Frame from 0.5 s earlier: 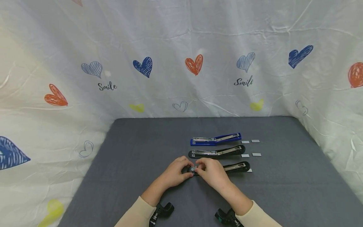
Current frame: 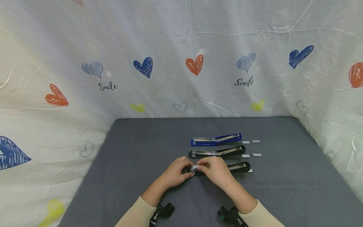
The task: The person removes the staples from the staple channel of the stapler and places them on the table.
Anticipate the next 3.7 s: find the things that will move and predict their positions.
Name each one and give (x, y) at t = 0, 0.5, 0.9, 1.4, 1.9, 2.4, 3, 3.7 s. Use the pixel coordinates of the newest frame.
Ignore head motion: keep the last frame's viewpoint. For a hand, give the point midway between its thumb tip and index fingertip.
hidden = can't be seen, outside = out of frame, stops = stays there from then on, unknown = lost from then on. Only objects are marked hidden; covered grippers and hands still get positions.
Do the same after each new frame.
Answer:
silver strip of staples: (196, 166) (200, 163) (212, 157) (228, 155) (249, 154) (259, 160) (251, 182) (249, 182)
right hand: (196, 166) (202, 163) (213, 158) (229, 156) (250, 155) (261, 160) (260, 170) (248, 184)

